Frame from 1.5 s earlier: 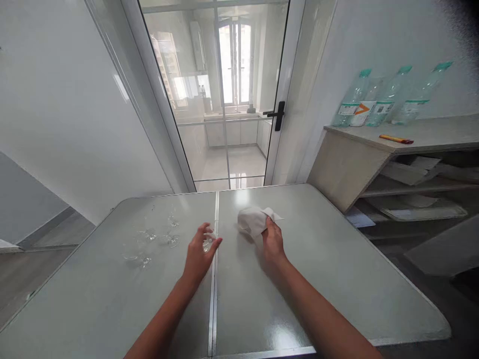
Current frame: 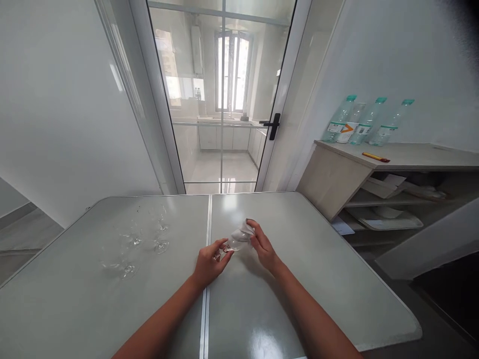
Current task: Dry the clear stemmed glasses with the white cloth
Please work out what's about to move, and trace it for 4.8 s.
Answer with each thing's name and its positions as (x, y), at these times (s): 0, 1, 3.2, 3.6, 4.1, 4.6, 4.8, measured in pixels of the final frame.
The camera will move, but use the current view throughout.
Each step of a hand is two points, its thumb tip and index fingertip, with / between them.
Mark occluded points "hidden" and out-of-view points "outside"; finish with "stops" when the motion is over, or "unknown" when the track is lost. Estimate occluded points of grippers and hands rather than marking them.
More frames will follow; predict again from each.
white cloth: (240, 237) (238, 242) (240, 234) (233, 240) (245, 228) (241, 245) (242, 227)
clear stemmed glass: (231, 245) (229, 246) (233, 245) (227, 244) (232, 241) (237, 252) (231, 236)
left hand: (230, 252)/(229, 241) (231, 250)/(228, 242) (231, 254)/(226, 247) (227, 250)/(216, 246) (227, 246)/(216, 245) (234, 258)/(226, 258) (226, 243)/(218, 248)
right hand: (252, 233)/(245, 221) (249, 235)/(236, 232) (252, 226)/(243, 226) (248, 229)/(240, 233) (243, 241)/(242, 246) (247, 234)/(245, 240) (243, 236)/(238, 234)

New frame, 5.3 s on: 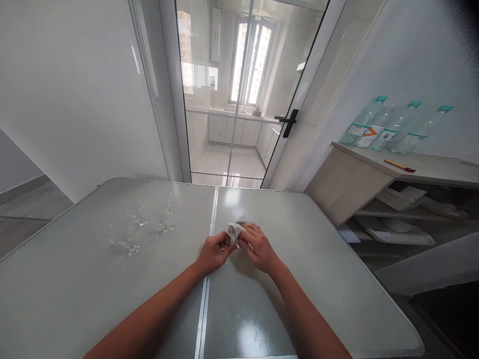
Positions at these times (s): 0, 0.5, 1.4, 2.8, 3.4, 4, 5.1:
white cloth: (235, 232) (236, 237) (237, 251) (252, 233) (242, 245) (249, 245) (258, 254)
clear stemmed glass: (234, 238) (237, 222) (236, 236) (231, 226) (232, 233) (228, 227) (258, 228)
left hand: (236, 247)/(229, 249) (230, 233)/(228, 235) (234, 240)/(232, 222) (228, 233)/(217, 217) (234, 244)/(225, 223) (228, 233)/(218, 216) (204, 218)/(204, 216)
right hand: (241, 241)/(238, 246) (248, 229)/(247, 220) (238, 239)/(234, 233) (262, 221)/(258, 225) (241, 233)/(242, 232) (253, 228)/(253, 238) (251, 231)/(250, 238)

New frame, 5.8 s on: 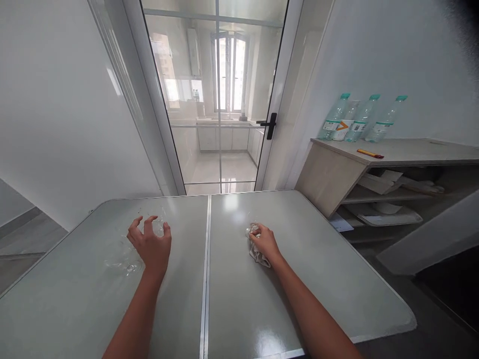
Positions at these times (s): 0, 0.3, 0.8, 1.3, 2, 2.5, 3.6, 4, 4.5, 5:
white cloth: (258, 253) (262, 254) (274, 265) (239, 248) (243, 240) (230, 251) (236, 252) (230, 248) (231, 252) (235, 252)
clear stemmed glass: (158, 229) (157, 230) (183, 229) (210, 236) (215, 245) (214, 249) (218, 247) (216, 248) (220, 252) (222, 249)
left hand: (166, 224)/(158, 218) (170, 225)/(145, 218) (194, 227)/(174, 217) (218, 241)/(215, 223) (226, 252)/(227, 236) (224, 256)/(229, 242) (227, 253)/(229, 237) (227, 260)/(227, 242) (233, 261)/(230, 239) (231, 259)/(230, 239)
right hand: (253, 234)/(251, 230) (254, 239)/(259, 239) (274, 265)/(272, 259) (252, 223)/(250, 233) (248, 235)/(250, 242) (233, 260)/(229, 229) (241, 254)/(235, 220) (238, 262)/(219, 236) (242, 260)/(220, 241) (243, 256)/(226, 233)

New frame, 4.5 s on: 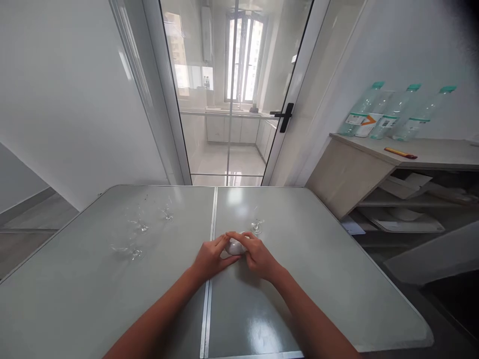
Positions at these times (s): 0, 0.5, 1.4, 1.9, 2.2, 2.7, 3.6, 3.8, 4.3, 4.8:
white cloth: (237, 246) (240, 247) (242, 246) (244, 249) (246, 247) (248, 249) (246, 252) (248, 249) (235, 249) (229, 233)
clear stemmed glass: (228, 247) (229, 245) (230, 243) (231, 243) (232, 244) (233, 243) (233, 248) (237, 249) (231, 242) (230, 237)
left hand: (237, 255)/(236, 233) (236, 254)/(236, 233) (235, 252)/(237, 233) (236, 250)/(236, 229) (237, 253)/(237, 232) (235, 252)/(235, 233) (238, 260)/(239, 240) (236, 260)/(241, 244) (231, 252)/(223, 239) (230, 243)/(224, 238)
right hand: (248, 256)/(226, 234) (249, 252)/(232, 227) (245, 252)/(232, 226) (239, 241)/(234, 231) (249, 235)/(240, 223) (247, 234)/(241, 219) (236, 253)/(236, 240) (236, 256)/(238, 246) (252, 231)/(237, 225) (228, 250)/(217, 237)

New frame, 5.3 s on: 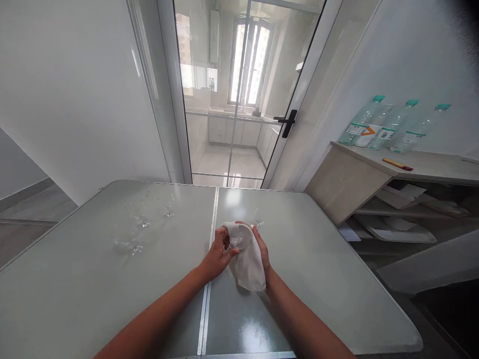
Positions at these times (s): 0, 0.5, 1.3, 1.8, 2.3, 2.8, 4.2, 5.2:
white cloth: (248, 259) (227, 266) (230, 257) (229, 260) (229, 246) (229, 250) (244, 273) (248, 252)
clear stemmed glass: (237, 238) (234, 230) (226, 235) (225, 233) (215, 225) (218, 231) (220, 234) (279, 237)
left hand: (238, 249)/(230, 237) (229, 237)/(233, 227) (226, 235)/(222, 222) (225, 240)/(222, 223) (208, 228)/(209, 213) (226, 240)/(214, 221) (217, 231)/(215, 215) (226, 238)/(224, 225)
right hand: (255, 228)/(234, 224) (229, 242)/(226, 233) (229, 244)/(228, 241) (229, 247)/(229, 246) (245, 232)/(238, 231) (233, 239)/(230, 235) (246, 245)/(245, 257) (261, 230)/(258, 227)

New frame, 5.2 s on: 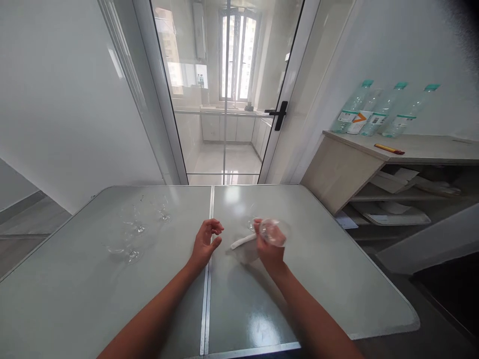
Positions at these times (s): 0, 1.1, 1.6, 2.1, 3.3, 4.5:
white cloth: (245, 248) (265, 248) (281, 270) (235, 262) (225, 234) (226, 234)
clear stemmed glass: (272, 232) (272, 217) (268, 220) stops
clear stemmed glass: (162, 211) (162, 214) (162, 212) hidden (211, 229) (209, 232)
left hand: (221, 237)/(219, 223) (175, 216)/(157, 215) (176, 213)/(159, 209) unknown
right hand: (257, 225)/(253, 223) (269, 224)/(267, 225) (269, 238)/(274, 244) (243, 247)/(237, 248) (235, 252)/(224, 224) (230, 255)/(216, 233)

